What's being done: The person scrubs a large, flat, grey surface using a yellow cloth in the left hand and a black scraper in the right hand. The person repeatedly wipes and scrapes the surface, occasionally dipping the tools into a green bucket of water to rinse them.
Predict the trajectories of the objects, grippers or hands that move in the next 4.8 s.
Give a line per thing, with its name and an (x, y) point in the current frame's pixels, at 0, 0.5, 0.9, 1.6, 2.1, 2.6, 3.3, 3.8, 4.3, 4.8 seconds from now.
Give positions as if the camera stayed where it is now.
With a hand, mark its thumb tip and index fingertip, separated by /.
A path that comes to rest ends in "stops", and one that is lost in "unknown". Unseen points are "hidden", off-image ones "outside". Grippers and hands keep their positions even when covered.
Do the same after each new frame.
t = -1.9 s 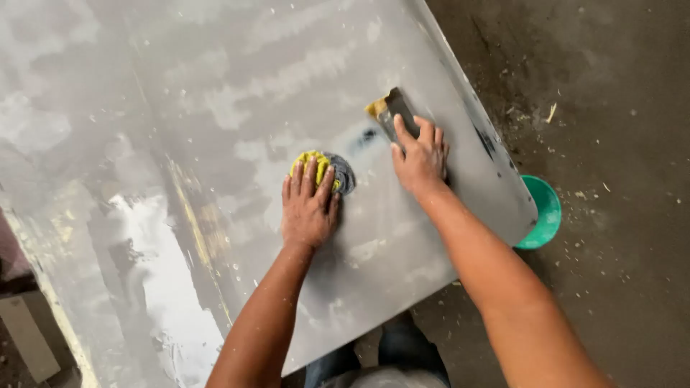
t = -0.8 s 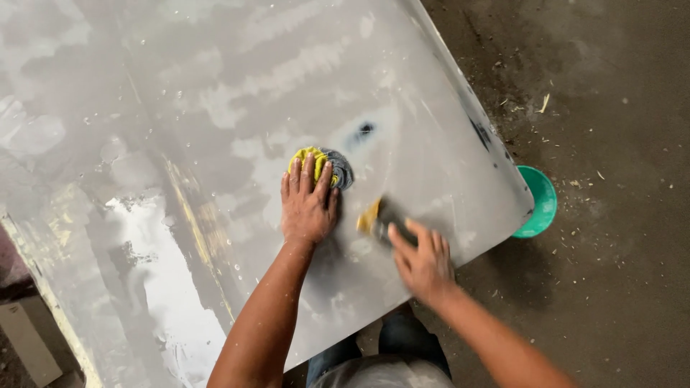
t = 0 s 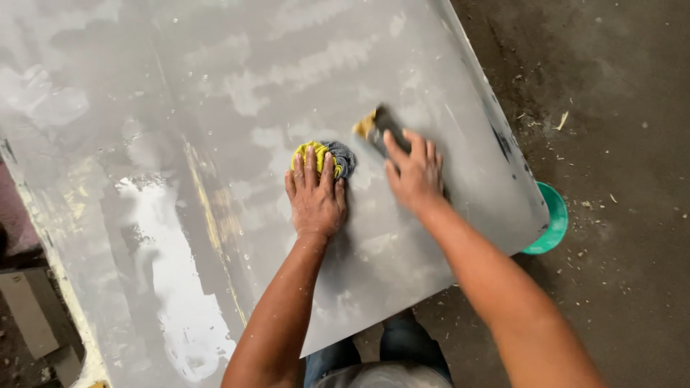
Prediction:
yellow and grey cloth: (323, 163) (315, 184) (314, 188) (317, 187) (339, 159) (336, 161) stops
black sanding block scraper with yellow end: (392, 140) (409, 244) (394, 189) (414, 223) (443, 122) (438, 119) (432, 123) (460, 214) (394, 41) (418, 148)
left hand: (339, 182)/(327, 154) (329, 203)/(319, 175) (330, 207)/(319, 178) (334, 205)/(322, 176) (355, 178)/(346, 148) (352, 181)/(343, 152) stops
right hand: (389, 164)/(386, 134) (411, 268)/(400, 245) (394, 216)/(387, 183) (411, 248)/(405, 220) (434, 148)/(438, 116) (428, 143)/(431, 113) (425, 149)/(426, 116) (453, 233)/(454, 204) (391, 73)/(390, 37) (419, 173)/(412, 143)

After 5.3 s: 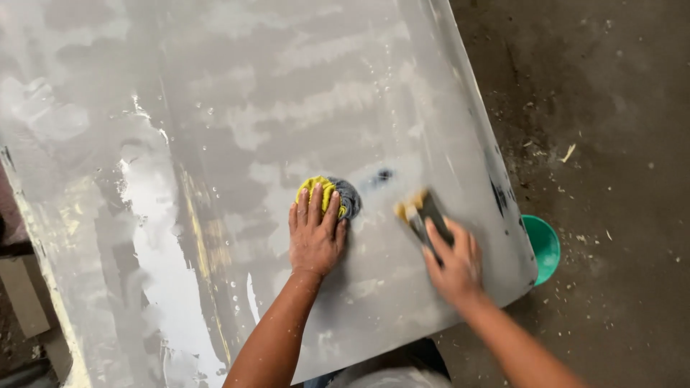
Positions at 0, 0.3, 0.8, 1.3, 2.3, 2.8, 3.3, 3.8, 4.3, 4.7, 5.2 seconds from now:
yellow and grey cloth: (328, 200) (326, 202) (327, 206) (325, 206) (266, 253) (251, 254) (246, 254) (243, 253) (226, 259) (220, 255) (225, 245)
black sanding block scraper with yellow end: (432, 227) (431, 183) (403, 315) (418, 195) (354, 270) (339, 332) (330, 249) (328, 196) (320, 260) (321, 270) (304, 172)
left hand: (342, 222)/(335, 192) (339, 223)/(332, 193) (342, 224)/(334, 195) (339, 224)/(331, 196) (280, 270)/(273, 244) (266, 270)/(259, 242) (262, 270)/(256, 242) (260, 270)/(253, 243) (245, 276)/(236, 249) (237, 271)/(228, 243) (245, 262)/(236, 234)
right hand: (427, 251)/(428, 222) (421, 206)/(425, 177) (396, 331)/(401, 304) (404, 220)/(413, 191) (353, 290)/(343, 266) (337, 354)/(332, 327) (328, 276)/(322, 246) (322, 222)/(320, 192) (321, 283)/(312, 255) (320, 295)/(312, 265) (297, 197)/(296, 167)

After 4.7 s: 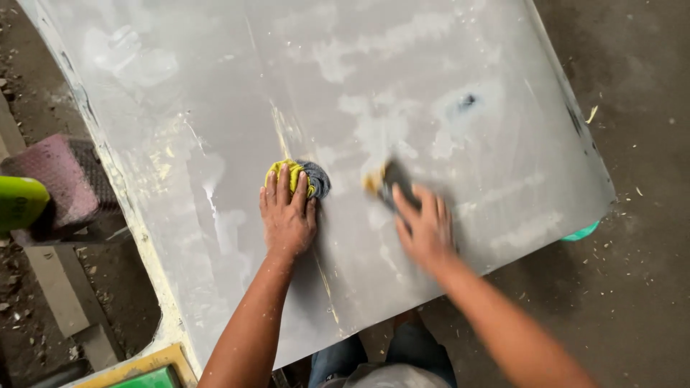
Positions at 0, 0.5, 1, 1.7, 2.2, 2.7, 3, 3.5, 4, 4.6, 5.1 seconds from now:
black sanding block scraper with yellow end: (402, 194) (386, 92) (393, 170) (437, 178) (421, 241) (413, 72) (434, 230) (487, 122) (494, 170) stops
left hand: (312, 201)/(303, 172) (321, 190)/(310, 163) (322, 191)/(311, 164) (319, 194)/(306, 168) (314, 193)/(303, 168) (314, 197)/(303, 171) (315, 196)/(304, 171) (388, 168)/(375, 124) (446, 189)/(424, 141) (460, 277)/(461, 233) (425, 190)/(404, 153)
right hand: (400, 221)/(395, 189) (376, 121)/(379, 86) (390, 194)/(386, 163) (438, 205)/(432, 174) (425, 265)/(416, 236) (410, 101)/(408, 64) (437, 249)/(428, 222) (473, 140)/(488, 106) (478, 188)/(495, 160) stops

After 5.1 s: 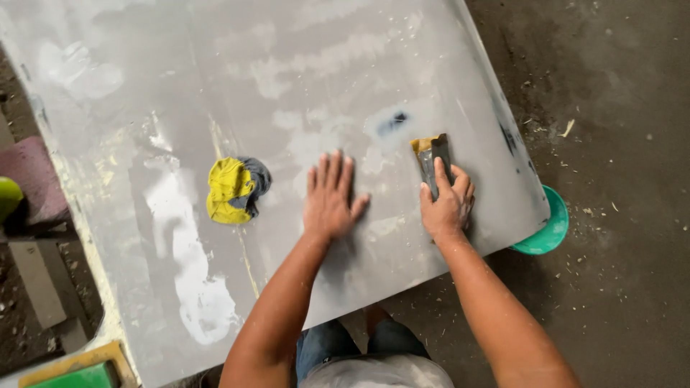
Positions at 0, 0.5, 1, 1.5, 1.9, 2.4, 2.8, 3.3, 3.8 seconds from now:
yellow and grey cloth: (237, 190) (237, 190) (237, 190) (237, 190) (237, 190) (234, 184) (193, 178) (176, 147) (172, 122)
black sanding block scraper with yellow end: (438, 172) (440, 174) (430, 180) (387, 195) (385, 195) (351, 237) (296, 254) (232, 49) (258, 132)
left hand: (366, 193)/(348, 159) (352, 284)/(337, 248) (324, 202)/(298, 166) (343, 256)/(325, 218) (345, 312)/(339, 268) (279, 194)/(272, 160) (234, 180)/(224, 154) (221, 157)/(212, 133) (215, 136)/(205, 110)
right hand: (422, 189)/(436, 161) (425, 189)/(440, 161) (416, 192)/(433, 165) (375, 209)/(388, 182) (374, 211)/(387, 184) (344, 259)/(347, 229) (299, 278)/(288, 252) (237, 76)/(224, 41) (266, 159)/(250, 129)

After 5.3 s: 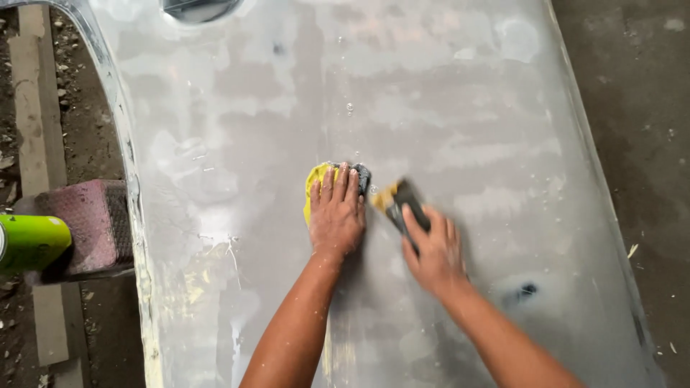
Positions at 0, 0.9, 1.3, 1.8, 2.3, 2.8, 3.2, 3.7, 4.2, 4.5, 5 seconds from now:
yellow and grey cloth: (336, 191) (331, 192) (329, 192) (322, 191) (322, 191) (320, 192) (323, 191) (361, 196) (382, 194) stops
black sanding block scraper with yellow end: (411, 217) (363, 96) (403, 224) (355, 89) (402, 160) (411, 224) (417, 82) (441, 236) (455, 165) (469, 197) (475, 204)
left hand: (360, 197)/(352, 168) (355, 200)/(344, 173) (350, 200)/(336, 172) (348, 198)/(334, 170) (345, 197)/(331, 170) (345, 198)/(331, 171) (344, 199)/(332, 170) (377, 209)/(376, 175) (408, 205)/(401, 176) stops
right hand: (406, 241)/(405, 208) (362, 123)/(356, 88) (406, 253)/(396, 220) (352, 117)/(350, 81) (401, 188)/(396, 153) (414, 255)/(406, 221) (407, 105)/(410, 70) (440, 263)/(437, 232) (449, 193)/(450, 158) (466, 224)/(465, 192) (468, 234)/(472, 198)

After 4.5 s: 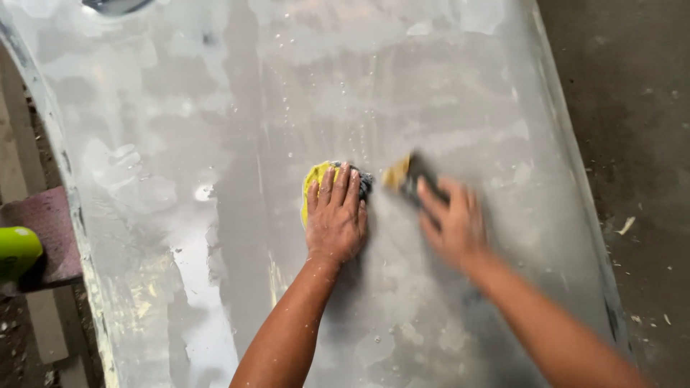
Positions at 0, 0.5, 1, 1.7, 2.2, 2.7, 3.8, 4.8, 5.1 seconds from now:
black sanding block scraper with yellow end: (425, 189) (430, 196) (452, 59) (470, 60) (478, 234) (479, 119) (449, 223) (430, 68) (422, 199)
right hand: (425, 216)/(419, 183) (426, 227)/(426, 190) (436, 88)/(445, 49) (456, 86)/(465, 47) (472, 258)/(477, 225) (467, 149)/(475, 111) (447, 252)/(445, 219) (422, 95)/(427, 57) (424, 228)/(417, 192)

